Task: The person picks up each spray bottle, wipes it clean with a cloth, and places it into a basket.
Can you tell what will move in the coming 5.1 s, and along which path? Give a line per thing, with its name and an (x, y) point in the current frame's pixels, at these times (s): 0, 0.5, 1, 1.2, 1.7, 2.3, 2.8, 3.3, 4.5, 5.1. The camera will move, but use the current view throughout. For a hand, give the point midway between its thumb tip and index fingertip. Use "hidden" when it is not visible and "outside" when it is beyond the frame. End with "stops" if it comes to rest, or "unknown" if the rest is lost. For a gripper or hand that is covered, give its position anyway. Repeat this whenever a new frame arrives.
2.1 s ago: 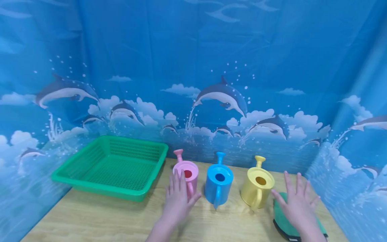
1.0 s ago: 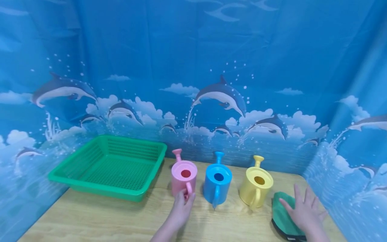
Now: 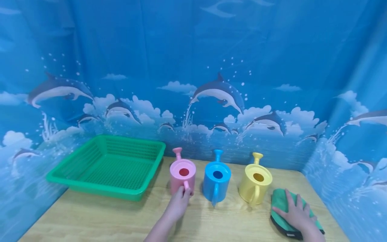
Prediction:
pink watering can: (183, 177) (182, 177) (183, 182) (182, 185) (182, 186) (182, 187) (183, 185) (180, 182) (180, 179) (195, 185)
green cloth with dark edge: (288, 211) (288, 210) (286, 212) (286, 212) (288, 212) (295, 209) (301, 201) (302, 193) (289, 188) (286, 187)
left hand: (189, 189) (187, 187) (181, 181) (178, 179) (172, 177) (169, 177) (170, 175) (167, 175) (165, 176) (173, 175)
right hand: (278, 199) (278, 201) (280, 204) (281, 205) (286, 205) (294, 201) (302, 190) (304, 178) (291, 174) (288, 175)

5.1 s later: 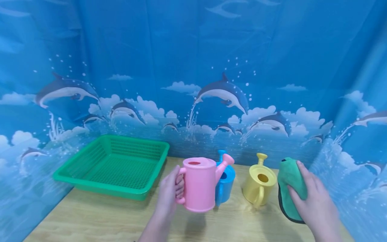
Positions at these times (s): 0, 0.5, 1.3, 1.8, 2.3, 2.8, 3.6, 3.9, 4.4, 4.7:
pink watering can: (200, 185) (206, 187) (207, 190) (211, 182) (211, 180) (211, 180) (204, 177) (210, 180) (210, 187) (212, 187)
green cloth with dark edge: (291, 188) (279, 185) (230, 193) (229, 194) (227, 195) (226, 197) (213, 212) (219, 207) (230, 199) (233, 198)
left hand: (177, 175) (183, 175) (193, 180) (206, 182) (205, 188) (202, 189) (183, 181) (188, 185) (199, 189) (200, 188)
right hand: (293, 176) (278, 171) (228, 200) (218, 201) (217, 200) (216, 203) (204, 221) (210, 215) (226, 199) (229, 197)

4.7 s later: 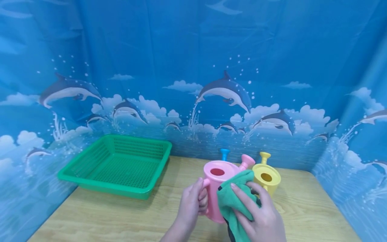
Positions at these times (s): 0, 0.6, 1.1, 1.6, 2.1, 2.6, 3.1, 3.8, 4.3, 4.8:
pink watering can: (213, 187) (213, 185) (212, 180) (212, 184) (208, 178) (205, 176) (210, 182) (213, 188) (209, 182) (204, 179)
green cloth with dark edge: (235, 198) (233, 199) (233, 198) (231, 199) (222, 205) (220, 209) (226, 203) (235, 199) (226, 202) (222, 211)
left hand: (202, 188) (199, 190) (200, 192) (198, 191) (186, 184) (182, 182) (190, 185) (196, 189) (187, 186) (180, 181)
right hand: (231, 197) (229, 199) (229, 199) (227, 200) (215, 210) (212, 212) (222, 205) (233, 198) (221, 204) (217, 213)

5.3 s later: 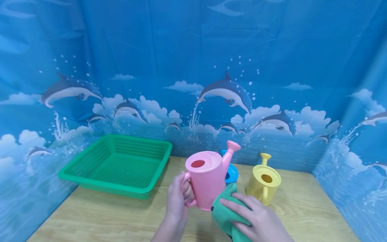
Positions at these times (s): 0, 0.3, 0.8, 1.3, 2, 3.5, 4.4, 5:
pink watering can: (207, 180) (213, 186) (220, 194) (218, 192) (208, 184) (223, 192) (217, 187) (224, 192)
green cloth with dark edge: (228, 211) (237, 207) (248, 200) (245, 203) (236, 215) (255, 200) (249, 205) (259, 196)
left hand: (183, 183) (190, 186) (198, 191) (194, 189) (181, 182) (194, 188) (188, 186) (194, 189)
right hand: (223, 211) (235, 203) (246, 191) (242, 195) (232, 207) (253, 184) (245, 188) (259, 182)

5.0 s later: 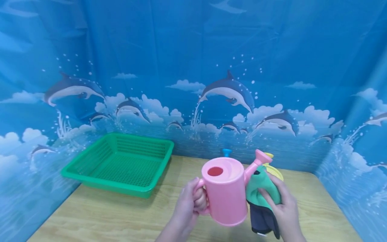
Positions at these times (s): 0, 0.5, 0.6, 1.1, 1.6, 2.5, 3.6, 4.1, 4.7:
pink watering can: (226, 192) (215, 185) (214, 185) (211, 181) (212, 184) (207, 181) (212, 188) (202, 184) (199, 184)
green cloth with dark edge: (261, 196) (248, 204) (247, 208) (252, 214) (264, 208) (267, 206) (260, 194) (230, 192) (223, 196)
left hand: (195, 189) (186, 184) (186, 184) (186, 183) (194, 188) (200, 202) (209, 212) (213, 212) (216, 215)
right hand: (261, 182) (244, 192) (242, 194) (244, 202) (255, 195) (261, 193) (258, 177) (220, 180) (213, 191)

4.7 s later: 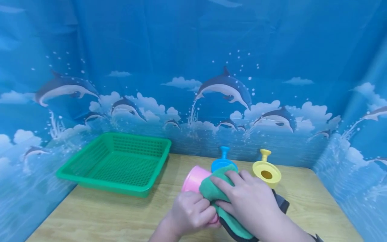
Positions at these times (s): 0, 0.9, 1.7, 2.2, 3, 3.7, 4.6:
pink watering can: (196, 184) (222, 224) (197, 187) (191, 184) (216, 214) (217, 215) (196, 192)
green cloth with dark edge: (220, 196) (203, 189) (224, 202) (218, 196) (198, 184) (204, 188) (224, 197)
left hand: (213, 215) (218, 219) (209, 214) (208, 214) (208, 222) (207, 221) (203, 217)
right hand: (210, 190) (194, 182) (213, 192) (205, 188) (187, 179) (193, 184) (210, 193)

